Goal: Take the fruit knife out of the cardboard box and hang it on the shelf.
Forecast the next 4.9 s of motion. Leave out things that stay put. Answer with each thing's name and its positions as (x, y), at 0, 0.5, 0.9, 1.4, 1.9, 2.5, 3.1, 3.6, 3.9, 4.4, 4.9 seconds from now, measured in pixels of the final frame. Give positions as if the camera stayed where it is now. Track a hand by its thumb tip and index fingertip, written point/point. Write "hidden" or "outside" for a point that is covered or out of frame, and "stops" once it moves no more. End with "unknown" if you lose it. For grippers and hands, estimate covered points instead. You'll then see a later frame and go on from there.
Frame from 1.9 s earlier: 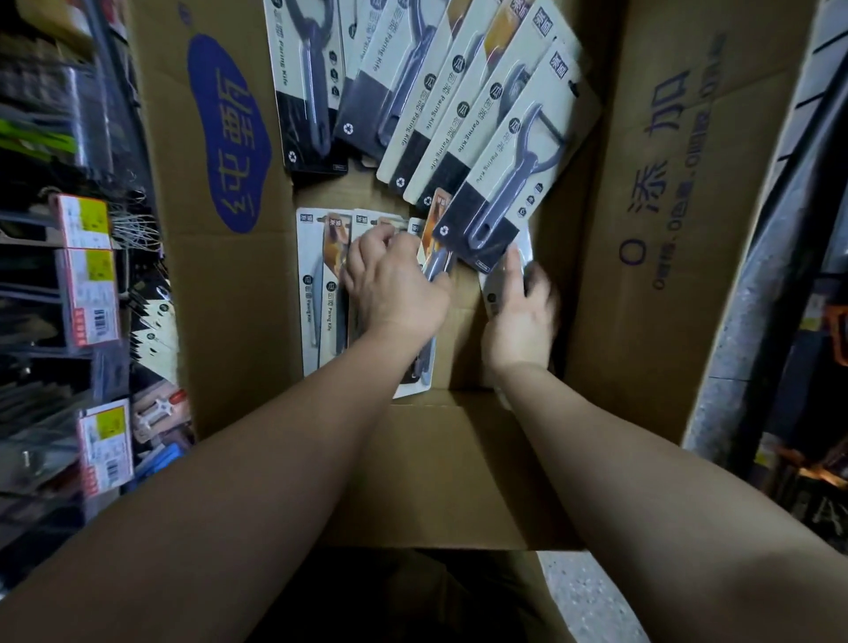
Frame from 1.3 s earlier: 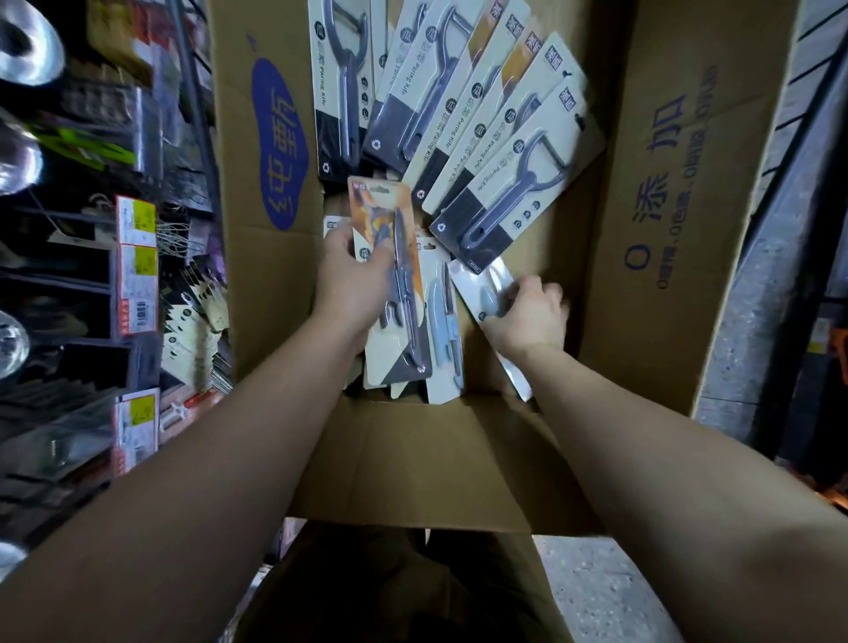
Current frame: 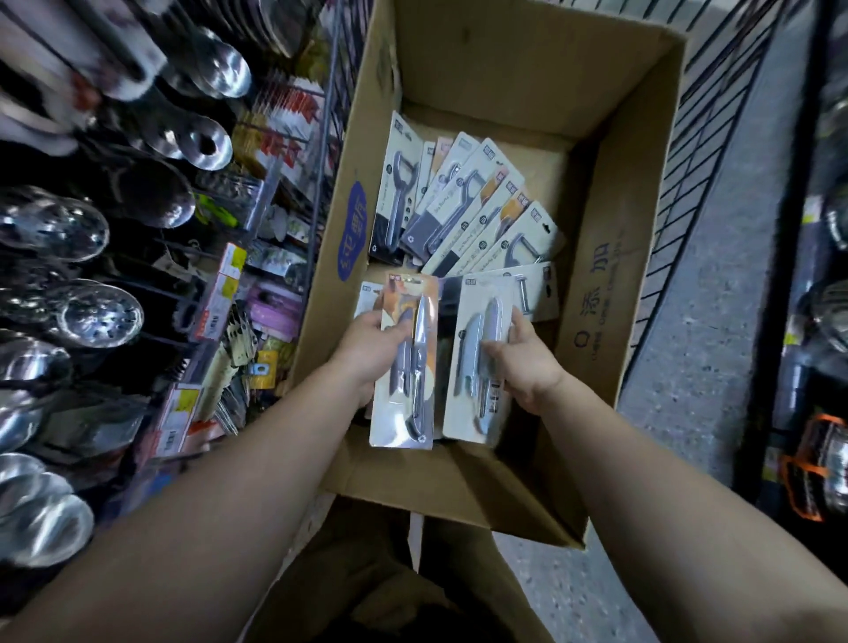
gray fruit knife on orange card: (405, 361) (412, 411) (308, 528) outside hidden hidden hidden hidden hidden hidden hidden
blue fruit knife on white card: (478, 358) (486, 394) (414, 440) outside hidden hidden hidden hidden hidden hidden hidden
left hand: (413, 317)/(413, 322) (407, 365)/(394, 356) (259, 479)/(269, 468) outside unknown
right hand: (477, 347)/(482, 310) (488, 374)/(477, 303) (392, 433)/(371, 327) unknown

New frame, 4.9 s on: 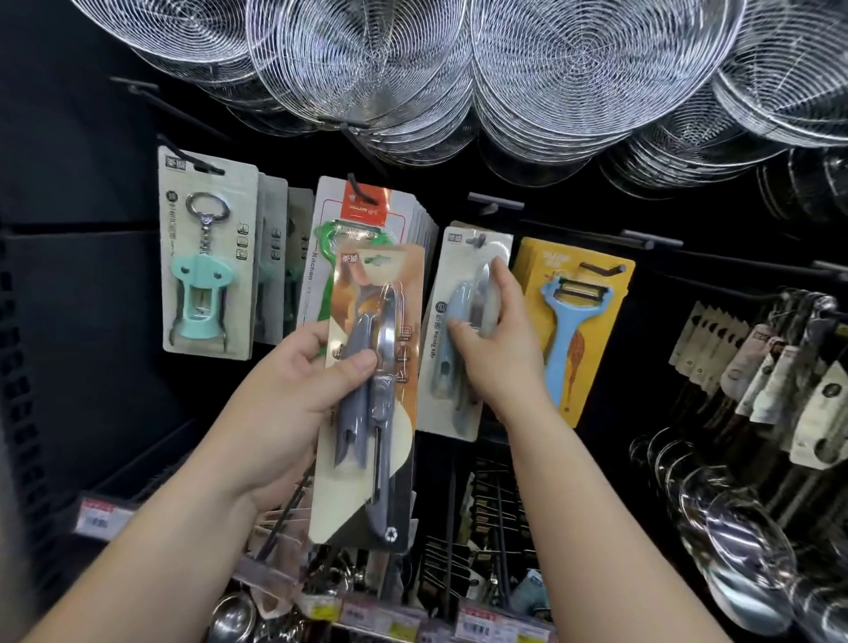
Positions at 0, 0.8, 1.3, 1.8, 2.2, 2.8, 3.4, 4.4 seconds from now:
gray fruit knife on orange card: (368, 395) (427, 386) (450, 367) (458, 370) (452, 338) (454, 301) (455, 314) hidden
blue fruit knife on white card: (464, 331) (481, 295) hidden hidden hidden hidden hidden hidden
left hand: (371, 362)/(380, 337) (434, 358)/(431, 327) (461, 339)/(461, 309) (473, 317)/(478, 302) (448, 378)/(440, 341) (436, 449)/(414, 393) outside/(587, 626) outside
right hand: (455, 315)/(499, 252) (460, 301)/(475, 254) (472, 288)/(498, 226) (480, 266)/(502, 220) (471, 269)/(494, 224) (461, 327)/(477, 282) outside/(622, 640) unknown

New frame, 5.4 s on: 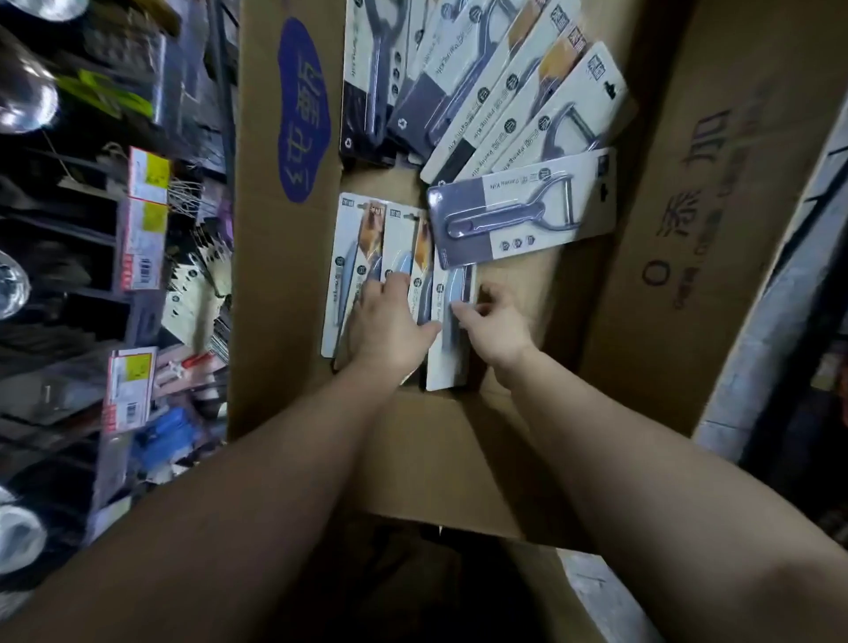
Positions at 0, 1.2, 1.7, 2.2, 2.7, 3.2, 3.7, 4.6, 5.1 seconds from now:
gray fruit knife on orange card: (417, 294) (376, 311) (374, 340) (426, 437) outside hidden hidden hidden hidden
blue fruit knife on white card: (450, 312) (411, 317) (440, 339) (554, 458) hidden hidden hidden hidden hidden
left hand: (439, 322)/(405, 283) (400, 304)/(402, 296) (375, 307)/(387, 310) (469, 413)/(438, 390) unknown
right hand: (457, 305)/(481, 288) (398, 302)/(396, 306) (411, 323)/(435, 307) (521, 417)/(536, 317) unknown

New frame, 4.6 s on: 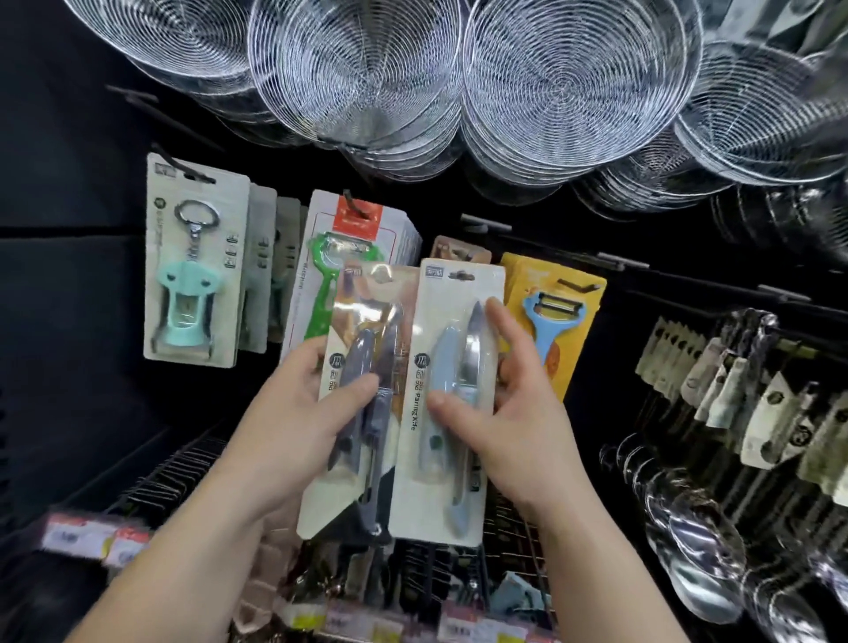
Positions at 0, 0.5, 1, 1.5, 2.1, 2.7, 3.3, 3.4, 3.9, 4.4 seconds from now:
gray fruit knife on orange card: (360, 402) (343, 392) (332, 395) (329, 406) (342, 418) (440, 399) (443, 377) (449, 378) (443, 377) (442, 338)
blue fruit knife on white card: (448, 402) (452, 376) (465, 374) (447, 354) (441, 324) (455, 261) hidden hidden hidden hidden
left hand: (372, 374)/(371, 346) (350, 369)/(351, 336) (338, 375)/(341, 340) (336, 383)/(334, 350) (351, 397)/(352, 368) (435, 406)/(429, 365) (450, 384)/(449, 338) (450, 385)/(455, 339) (438, 389)/(439, 346) (430, 393)/(424, 374)
right hand: (427, 401)/(486, 298) (438, 360)/(496, 267) (457, 337)/(489, 271) (435, 336)/(488, 267) (431, 347)/(472, 282) (461, 347)/(479, 288) (469, 303)/(498, 255) (472, 294)/(502, 251) (466, 294)/(498, 248) (460, 300)/(479, 253)

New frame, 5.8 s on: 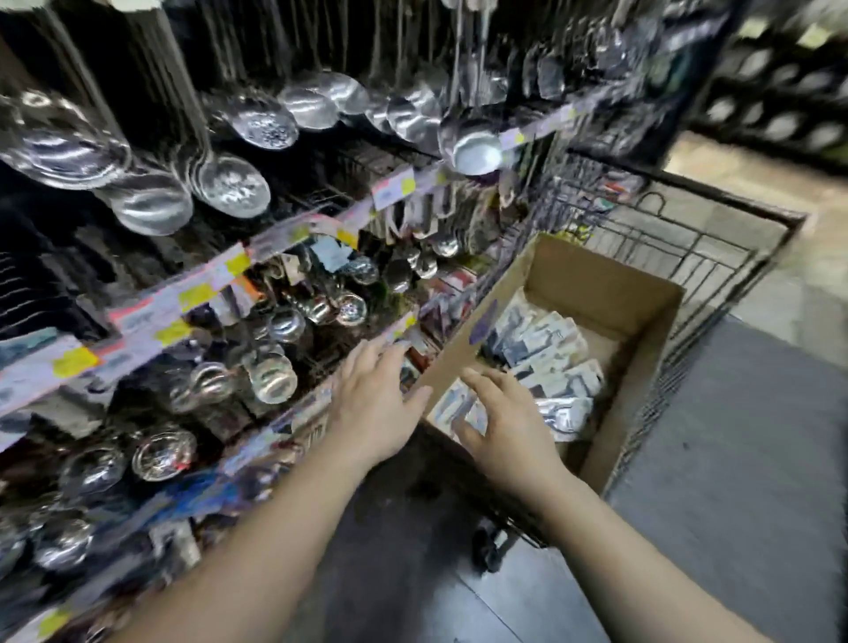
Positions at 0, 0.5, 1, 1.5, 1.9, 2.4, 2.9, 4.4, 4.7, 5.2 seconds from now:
gray fruit knife on orange card: hidden (465, 405) (465, 405) (465, 405) (467, 406) (470, 407) (468, 402) (276, 393) outside outside
blue fruit knife on white card: hidden (479, 424) (479, 424) (479, 420) (480, 410) (518, 436) (523, 435) (337, 362) (73, 424) outside
left hand: (427, 380)/(401, 335) (488, 390)/(471, 358) (478, 412)/(467, 393) (479, 435)/(465, 427) (477, 423)/(477, 424) (489, 418)/(459, 391) (477, 413)/(461, 400) (312, 355)/(279, 361) outside outside
right hand: (455, 424)/(461, 374) (530, 426)/(533, 393) (506, 415)/(512, 403) (480, 436)/(480, 425) (481, 395)/(491, 398) (515, 417)/(526, 411) (517, 412)/(528, 409) (297, 322)/(306, 265) outside/(16, 280) outside

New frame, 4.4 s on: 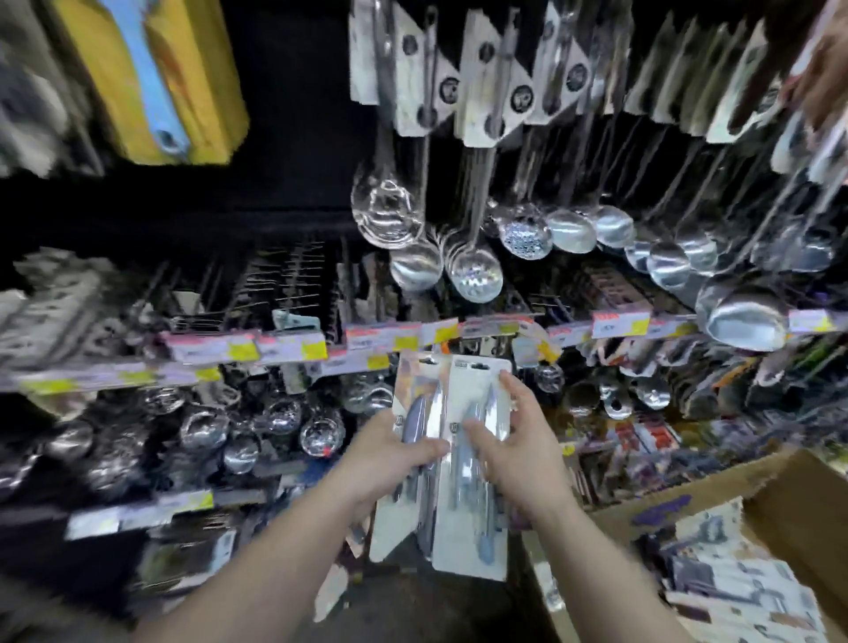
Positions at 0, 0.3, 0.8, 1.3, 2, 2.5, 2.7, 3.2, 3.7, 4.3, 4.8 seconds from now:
gray fruit knife on orange card: (411, 457) (222, 406) outside outside outside outside outside outside outside outside outside
blue fruit knife on white card: (473, 467) (284, 402) (53, 303) outside outside outside outside outside outside outside hidden
left hand: (456, 447)/(428, 430) (255, 379)/(246, 354) outside outside outside outside outside outside outside outside outside
right hand: (459, 413)/(493, 365) (271, 351)/(313, 294) (6, 244)/(66, 172) outside outside outside outside outside outside outside outside

